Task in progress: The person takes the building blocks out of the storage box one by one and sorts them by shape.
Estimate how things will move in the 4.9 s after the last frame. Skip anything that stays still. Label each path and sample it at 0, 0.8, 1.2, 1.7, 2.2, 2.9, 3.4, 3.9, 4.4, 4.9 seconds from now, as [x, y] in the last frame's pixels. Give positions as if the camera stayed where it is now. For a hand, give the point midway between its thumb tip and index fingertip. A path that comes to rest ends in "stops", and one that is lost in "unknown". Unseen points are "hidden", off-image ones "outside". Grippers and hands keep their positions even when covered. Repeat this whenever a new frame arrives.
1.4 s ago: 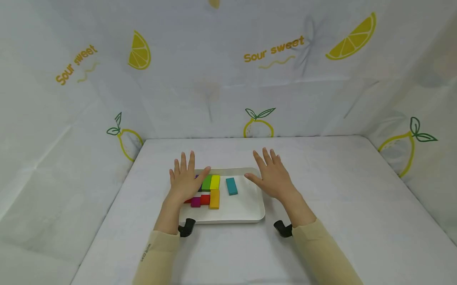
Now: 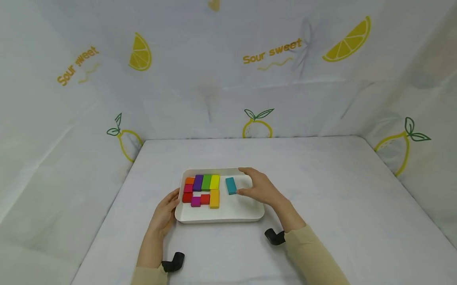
teal rectangular block: [231, 185] [231, 185] [231, 185] [231, 184] [231, 185] [231, 185] [238, 172] [262, 161] [265, 167] [264, 169]
right hand: [243, 181] [233, 181] [232, 181] [233, 183] [235, 184] [234, 184] [241, 172] [266, 161] [269, 166] [268, 170]

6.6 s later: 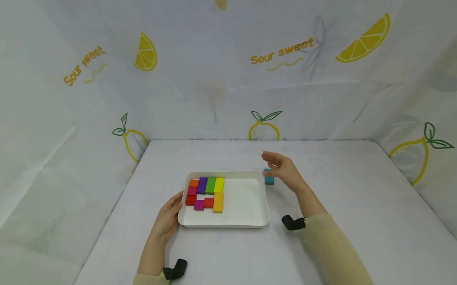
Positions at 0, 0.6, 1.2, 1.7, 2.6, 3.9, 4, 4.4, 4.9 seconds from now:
orange-yellow rectangular block: [218, 203] [218, 203] [218, 203] [218, 203] [218, 203] [217, 207] [218, 207] [218, 207] [225, 195]
right hand: [268, 163] [243, 174] [227, 195] [225, 199] [224, 201] [221, 207] [221, 207] [221, 207] [230, 194]

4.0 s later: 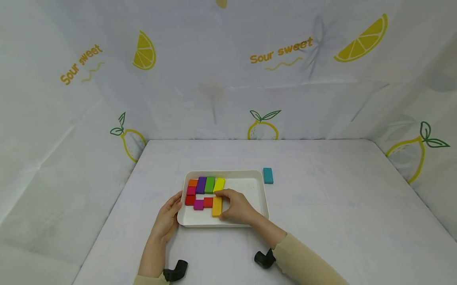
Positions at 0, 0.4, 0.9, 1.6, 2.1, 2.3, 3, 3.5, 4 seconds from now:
orange-yellow rectangular block: [217, 207] [217, 207] [225, 194] [255, 174] [276, 170] [278, 173] stops
right hand: [221, 207] [221, 206] [229, 194] [260, 172] [283, 168] [285, 171] stops

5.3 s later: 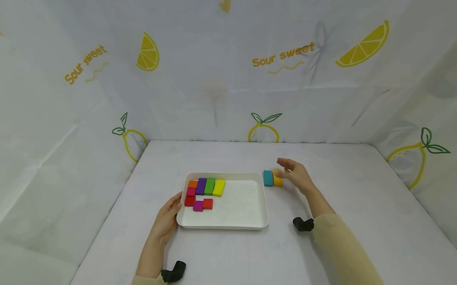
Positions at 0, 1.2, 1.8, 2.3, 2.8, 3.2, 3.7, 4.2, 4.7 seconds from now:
bright yellow rectangular block: [218, 188] [218, 188] [218, 188] [218, 188] [219, 189] [220, 188] [224, 181] [242, 171] [264, 170]
right hand: [282, 167] [229, 183] [226, 186] [224, 187] [225, 187] [225, 187] [231, 180] [249, 170] [272, 169]

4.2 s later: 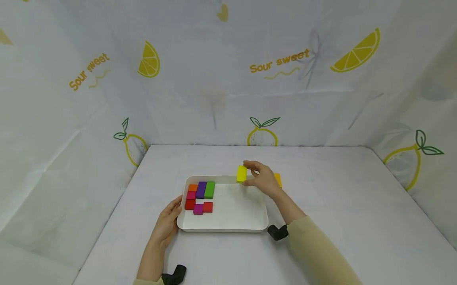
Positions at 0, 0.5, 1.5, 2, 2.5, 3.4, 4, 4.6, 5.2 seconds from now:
bright yellow rectangular block: [241, 174] [263, 172] [290, 179] [288, 180] stops
right hand: [248, 173] [271, 171] [297, 177] [295, 179] unknown

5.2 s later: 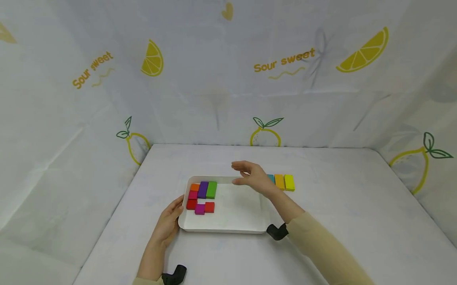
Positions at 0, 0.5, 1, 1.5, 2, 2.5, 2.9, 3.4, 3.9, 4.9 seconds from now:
green rectangular block: [211, 190] [211, 190] [211, 190] [211, 193] [212, 193] [212, 193] [212, 192] [212, 193] [213, 193] [252, 171]
right hand: [237, 173] [214, 185] [213, 189] [215, 192] [217, 188] [217, 190] [217, 191] [216, 191] [218, 191] [260, 170]

